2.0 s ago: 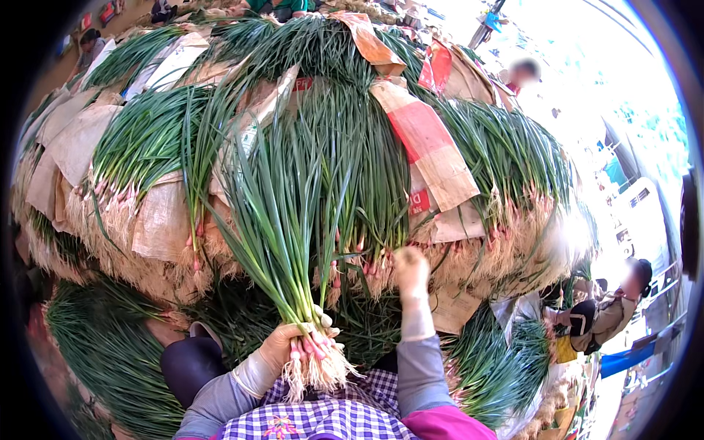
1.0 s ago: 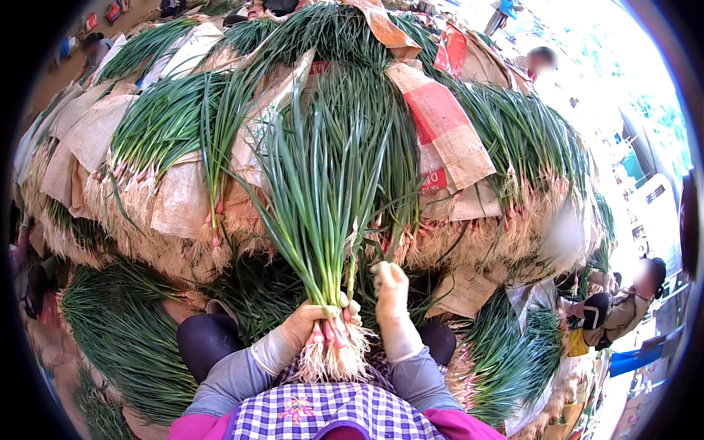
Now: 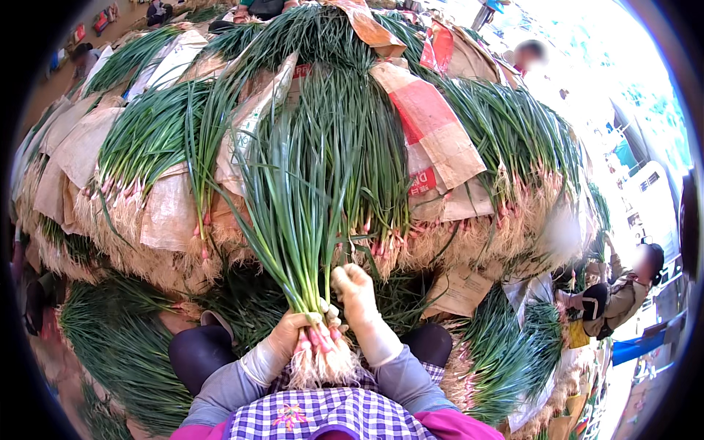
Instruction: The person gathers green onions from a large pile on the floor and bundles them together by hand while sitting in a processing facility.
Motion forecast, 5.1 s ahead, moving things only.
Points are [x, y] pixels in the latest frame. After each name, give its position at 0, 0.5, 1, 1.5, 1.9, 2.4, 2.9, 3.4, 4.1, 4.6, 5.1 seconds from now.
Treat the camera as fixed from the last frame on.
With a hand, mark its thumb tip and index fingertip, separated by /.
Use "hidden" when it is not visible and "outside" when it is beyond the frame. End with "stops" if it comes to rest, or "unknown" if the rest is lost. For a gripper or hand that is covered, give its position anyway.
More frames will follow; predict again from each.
thick bunch of green onions: [303, 255] [307, 252] [289, 249] [309, 254] [315, 255] [306, 254] [307, 247] [330, 259] [98, 377] [168, 399] [179, 408]
left hand: [318, 318]/[327, 309] [322, 311]/[337, 288] [305, 311]/[323, 287] [326, 319]/[337, 309] [334, 323]/[344, 317] [317, 320]/[333, 308] [321, 310]/[347, 297] [393, 332]/[413, 323] [120, 437]/[102, 400] [186, 412]/[186, 401] [201, 415]/[205, 415]
right hand: [336, 267]/[334, 277] [411, 228]/[414, 227] [421, 217]/[423, 212] [344, 307]/[341, 302] [340, 290]/[348, 293] [353, 287]/[349, 274] [379, 296]/[379, 277] [369, 301]/[395, 280] outside [266, 315]/[262, 317] [274, 334]/[274, 338]

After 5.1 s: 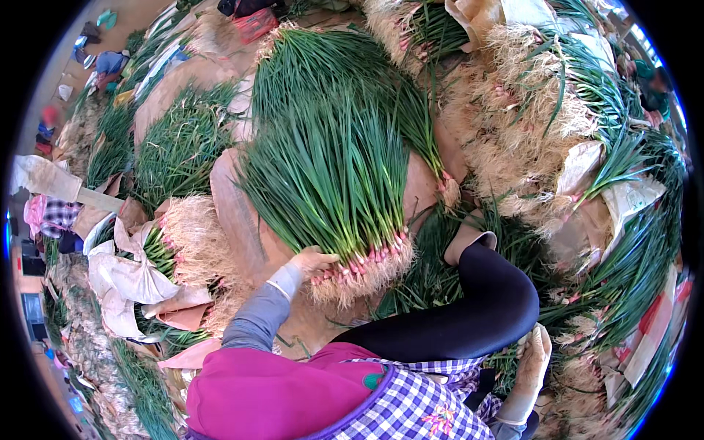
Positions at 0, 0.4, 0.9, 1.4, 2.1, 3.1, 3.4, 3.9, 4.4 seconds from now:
loose batch of green onions: [632, 326] [632, 326] [632, 326] [632, 326] [632, 326] [661, 325] [651, 315] [659, 327] [659, 327]
left hand: [335, 252]/[332, 252] [353, 235]/[357, 207] [343, 238]/[342, 207] [279, 225]/[290, 228] [293, 157]/[280, 149] [618, 325]/[620, 314] [595, 316]/[599, 306] [607, 267]/[607, 255] [596, 329]/[603, 316]
right hand: [541, 326]/[529, 323] [532, 327]/[522, 328] [524, 323]/[517, 324] [541, 329]/[550, 331] [479, 319]/[488, 303] [621, 354]/[626, 342] [604, 358]/[601, 347] [593, 351]/[591, 353] [611, 359]/[605, 355]

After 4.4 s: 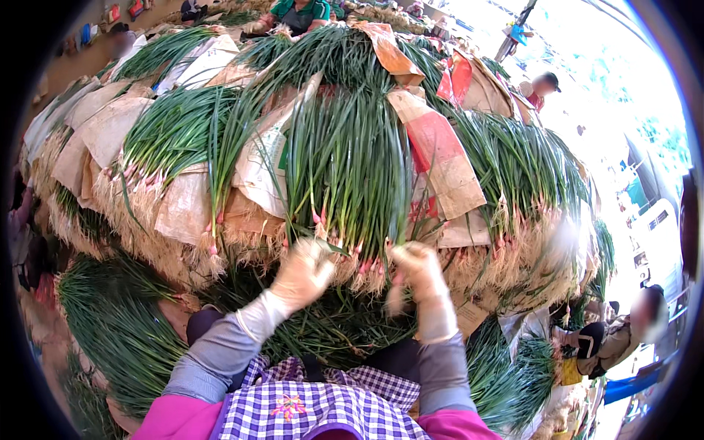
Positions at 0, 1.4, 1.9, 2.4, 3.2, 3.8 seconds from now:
slim bunch of green onions: [394, 214] [313, 220] [313, 221] [333, 237] [321, 231] [293, 218]
left hand: [330, 266]/[328, 249] [298, 285]/[316, 284] [317, 284]/[329, 281] [343, 305]/[339, 298] [310, 304]/[321, 298] [280, 299]/[282, 285]
right hand: [394, 250]/[391, 251] [328, 320]/[340, 319] [411, 223]/[413, 221] [339, 293]/[339, 295] [317, 275]/[315, 283] [373, 255]/[378, 254]

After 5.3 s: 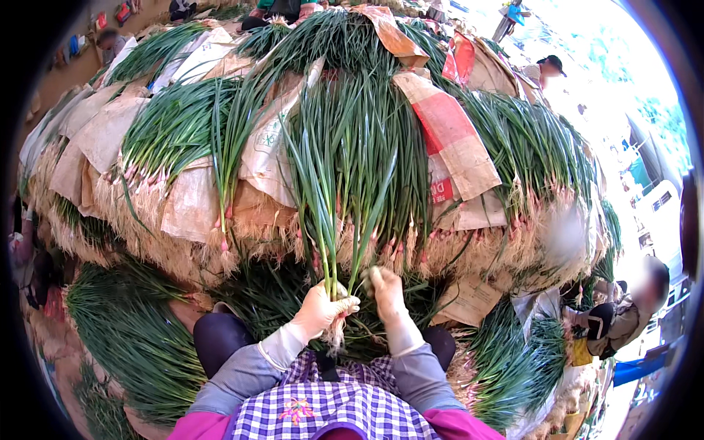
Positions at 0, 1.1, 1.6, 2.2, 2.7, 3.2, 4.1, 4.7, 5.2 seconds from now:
slim bunch of green onions: [338, 231] [284, 190] [329, 230] [320, 216] [312, 219] [314, 214] [332, 238] [316, 239] [313, 224]
left hand: [353, 301]/[346, 295] [297, 293]/[305, 277] [350, 295]/[353, 297] [335, 287]/[337, 267] [336, 286]/[336, 259] [340, 289]/[344, 255] [348, 300]/[349, 301] [325, 302]/[326, 300] [331, 295]/[327, 285]
right hand: [373, 267]/[365, 276] [425, 229]/[429, 221] [353, 271]/[354, 279] [427, 212]/[432, 200] [439, 215]/[442, 214] [432, 206]/[437, 201] [360, 269]/[353, 277] [347, 261]/[349, 268] [393, 239]/[398, 236]

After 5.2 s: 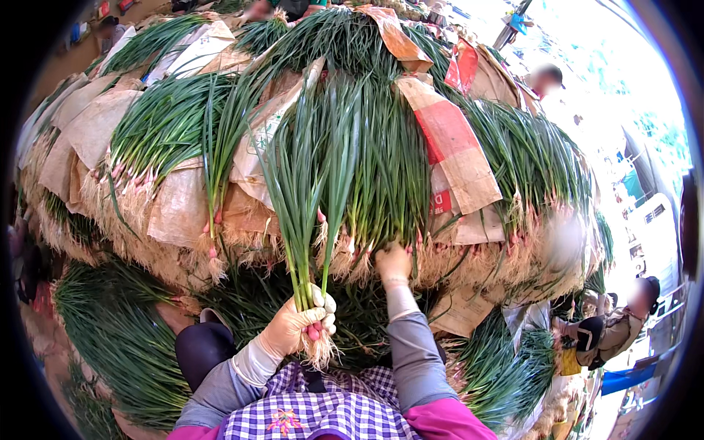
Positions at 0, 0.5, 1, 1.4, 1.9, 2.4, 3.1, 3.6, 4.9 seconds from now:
slim bunch of green onions: [306, 236] [305, 240] [317, 253] [281, 234] [310, 237] [274, 229] [274, 234] [288, 234] [309, 240]
left hand: [323, 312]/[320, 301] [333, 303]/[333, 303] [322, 324]/[323, 318] [305, 295]/[305, 280] [328, 308]/[331, 311] [294, 293]/[296, 290] [294, 303]/[295, 291] [307, 309]/[314, 289] [323, 310]/[328, 297]
right hand: [386, 250]/[391, 246] [359, 296]/[350, 286] [348, 285]/[347, 290] [377, 223]/[388, 217] [330, 287]/[334, 293] [355, 224]/[382, 203] [393, 219]/[393, 218] [393, 217]/[388, 218] [364, 287]/[362, 276]

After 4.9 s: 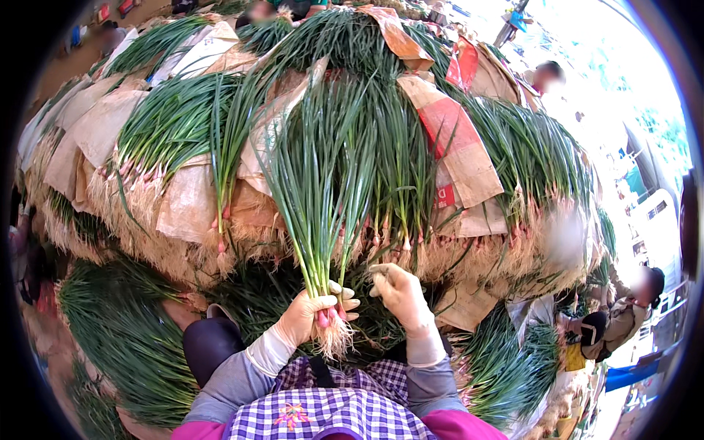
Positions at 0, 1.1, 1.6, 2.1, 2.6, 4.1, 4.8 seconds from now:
slim bunch of green onions: [319, 233] [304, 226] [299, 226] [315, 235] [317, 235] [274, 215] [290, 230]
left hand: [332, 301]/[338, 289] [318, 293]/[329, 273] [316, 312]/[332, 295] [329, 308]/[335, 303] [333, 303]/[338, 304] [300, 304]/[302, 289] [318, 305]/[326, 298]
right hand: [372, 279]/[370, 268] [417, 204]/[413, 184] [391, 188]/[393, 183] [340, 289]/[334, 279] [340, 274]/[341, 279] [397, 195]/[407, 187] [351, 261]/[343, 262]

